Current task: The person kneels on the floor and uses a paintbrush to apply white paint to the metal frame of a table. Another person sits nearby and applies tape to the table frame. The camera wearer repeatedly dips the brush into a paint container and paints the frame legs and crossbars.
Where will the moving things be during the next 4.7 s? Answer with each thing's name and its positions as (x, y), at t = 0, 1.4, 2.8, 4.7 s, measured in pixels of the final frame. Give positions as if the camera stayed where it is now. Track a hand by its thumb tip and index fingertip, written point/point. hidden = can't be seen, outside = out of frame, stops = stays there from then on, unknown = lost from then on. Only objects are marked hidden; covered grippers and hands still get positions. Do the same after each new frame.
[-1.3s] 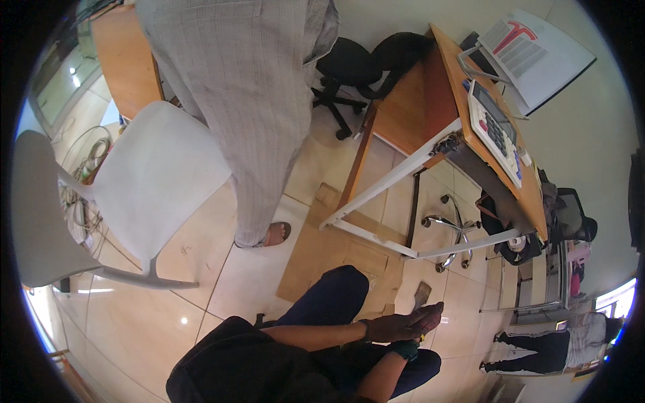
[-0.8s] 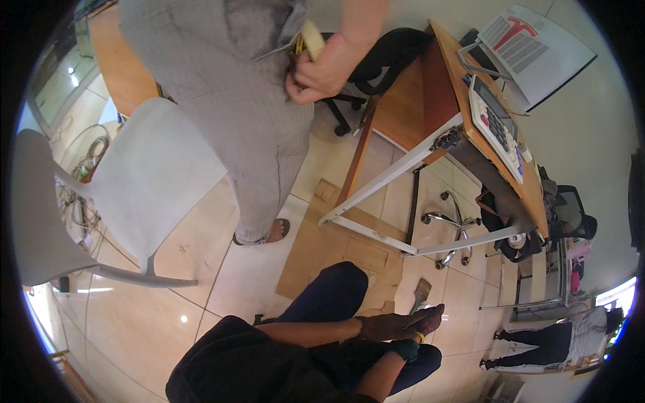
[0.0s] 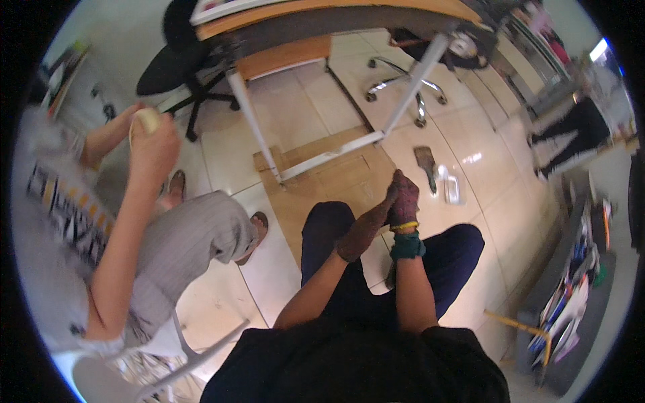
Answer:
left hand: (388, 219)/(398, 192) (391, 216)/(370, 223) (407, 283)/(402, 270) (433, 205)/(430, 156)
right hand: (400, 174)/(393, 185) (391, 187)/(395, 189) (417, 190)/(411, 190) (422, 116)/(426, 98)

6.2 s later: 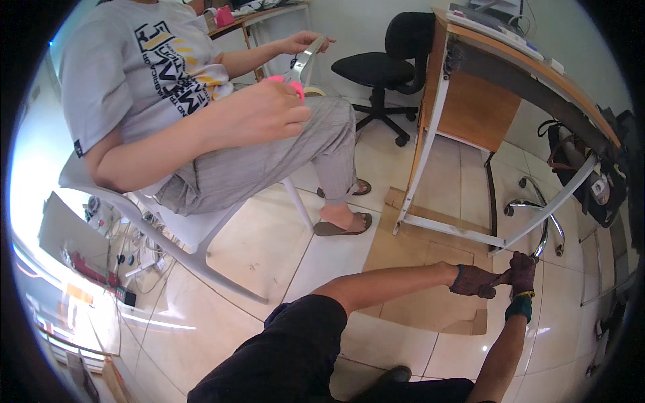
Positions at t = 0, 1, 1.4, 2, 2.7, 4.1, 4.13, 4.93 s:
left hand: (491, 296)/(499, 287) (489, 308)/(508, 285) (497, 294)/(499, 287) (497, 292)/(501, 293) (481, 295)/(497, 294) (492, 306)/(503, 303) (490, 306)/(502, 303) (487, 309)/(493, 298)
right hand: (515, 253)/(512, 262) (511, 261)/(510, 270) (515, 248)/(510, 259) (507, 257)/(505, 264) (496, 267)/(498, 263) (504, 287)/(504, 280) (502, 286)/(503, 280) (494, 287)/(497, 278)

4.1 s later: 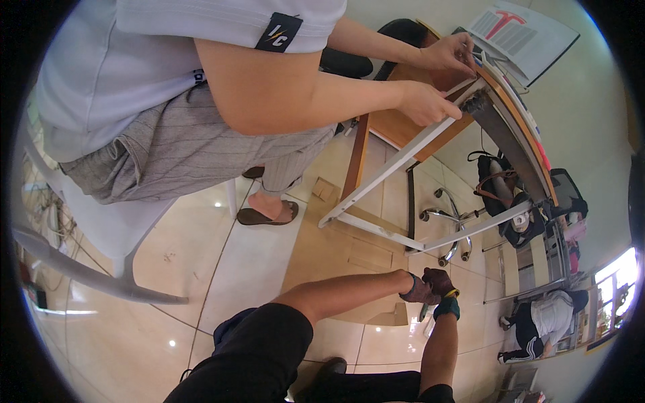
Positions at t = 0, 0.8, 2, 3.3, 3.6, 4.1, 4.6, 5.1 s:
left hand: (420, 301)/(428, 299) (422, 305)/(423, 295) (429, 305)/(419, 294) stops

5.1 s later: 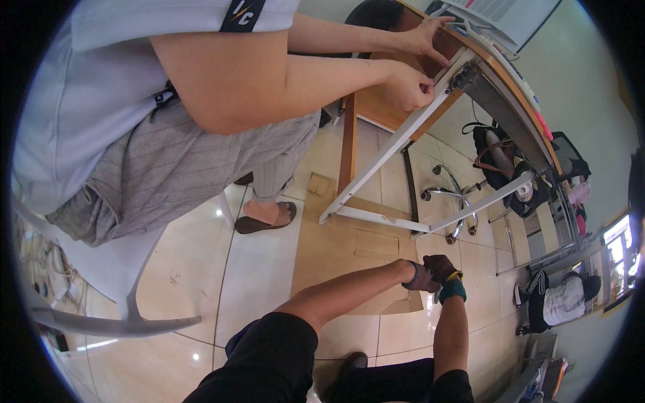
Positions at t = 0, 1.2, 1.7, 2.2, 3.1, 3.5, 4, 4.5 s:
left hand: (441, 291)/(428, 281) (437, 288)/(431, 280) (417, 280)/(410, 263) (417, 279)/(410, 262) (409, 273)/(402, 264) (433, 259)/(428, 257) (437, 232)/(440, 239) (435, 234)/(436, 237)

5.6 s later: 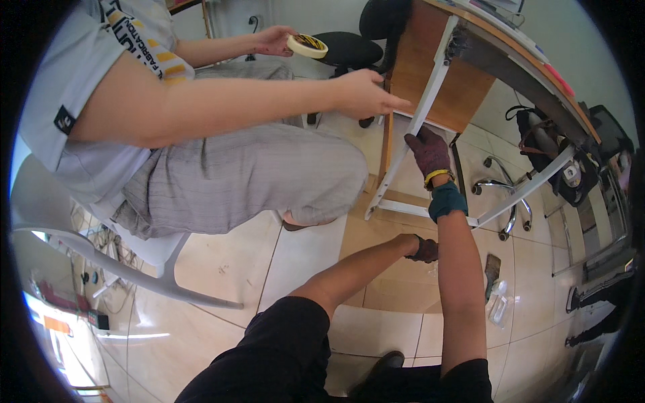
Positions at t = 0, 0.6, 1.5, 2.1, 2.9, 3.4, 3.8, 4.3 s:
left hand: (443, 254)/(427, 257) (418, 256)/(406, 252) (386, 245)/(378, 236) (389, 253)/(392, 251) (417, 244)/(417, 243) (432, 236)/(444, 230) (460, 212)/(465, 229) (462, 219)/(472, 229)
right hand: (406, 136)/(411, 130) (389, 172)/(395, 172) (367, 181)/(371, 180) (383, 163)/(388, 138) (411, 201)/(415, 177) (439, 218)/(436, 206) (466, 233)/(469, 222) (471, 229)/(471, 224)

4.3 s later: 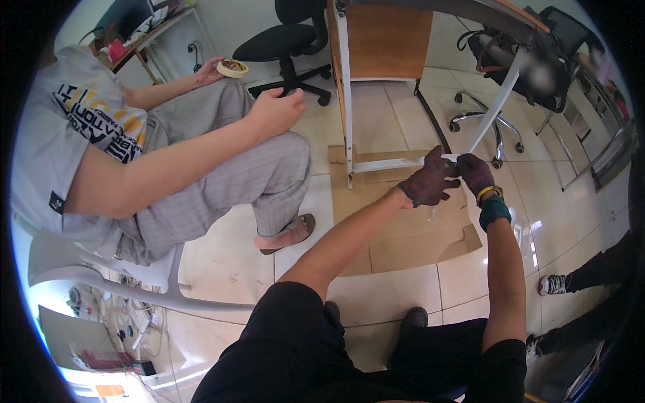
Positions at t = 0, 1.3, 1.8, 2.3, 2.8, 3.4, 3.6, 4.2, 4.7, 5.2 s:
left hand: (442, 156)/(458, 163) (395, 155)/(398, 160) (398, 185)/(395, 190) (399, 188)/(403, 184) (388, 164)/(400, 184) (401, 173)/(404, 176) (402, 176)/(404, 175) (397, 164)/(408, 201) (409, 173)/(400, 195) (419, 187)/(400, 190)
right hand: (459, 165)/(458, 161) (382, 203)/(386, 203) (373, 218)/(377, 219) (370, 220)/(372, 217) (369, 221)/(368, 216) (372, 223)/(372, 219) (371, 225)/(372, 221) (373, 223)/(372, 219) (375, 227)/(366, 218) (382, 226)/(377, 210)

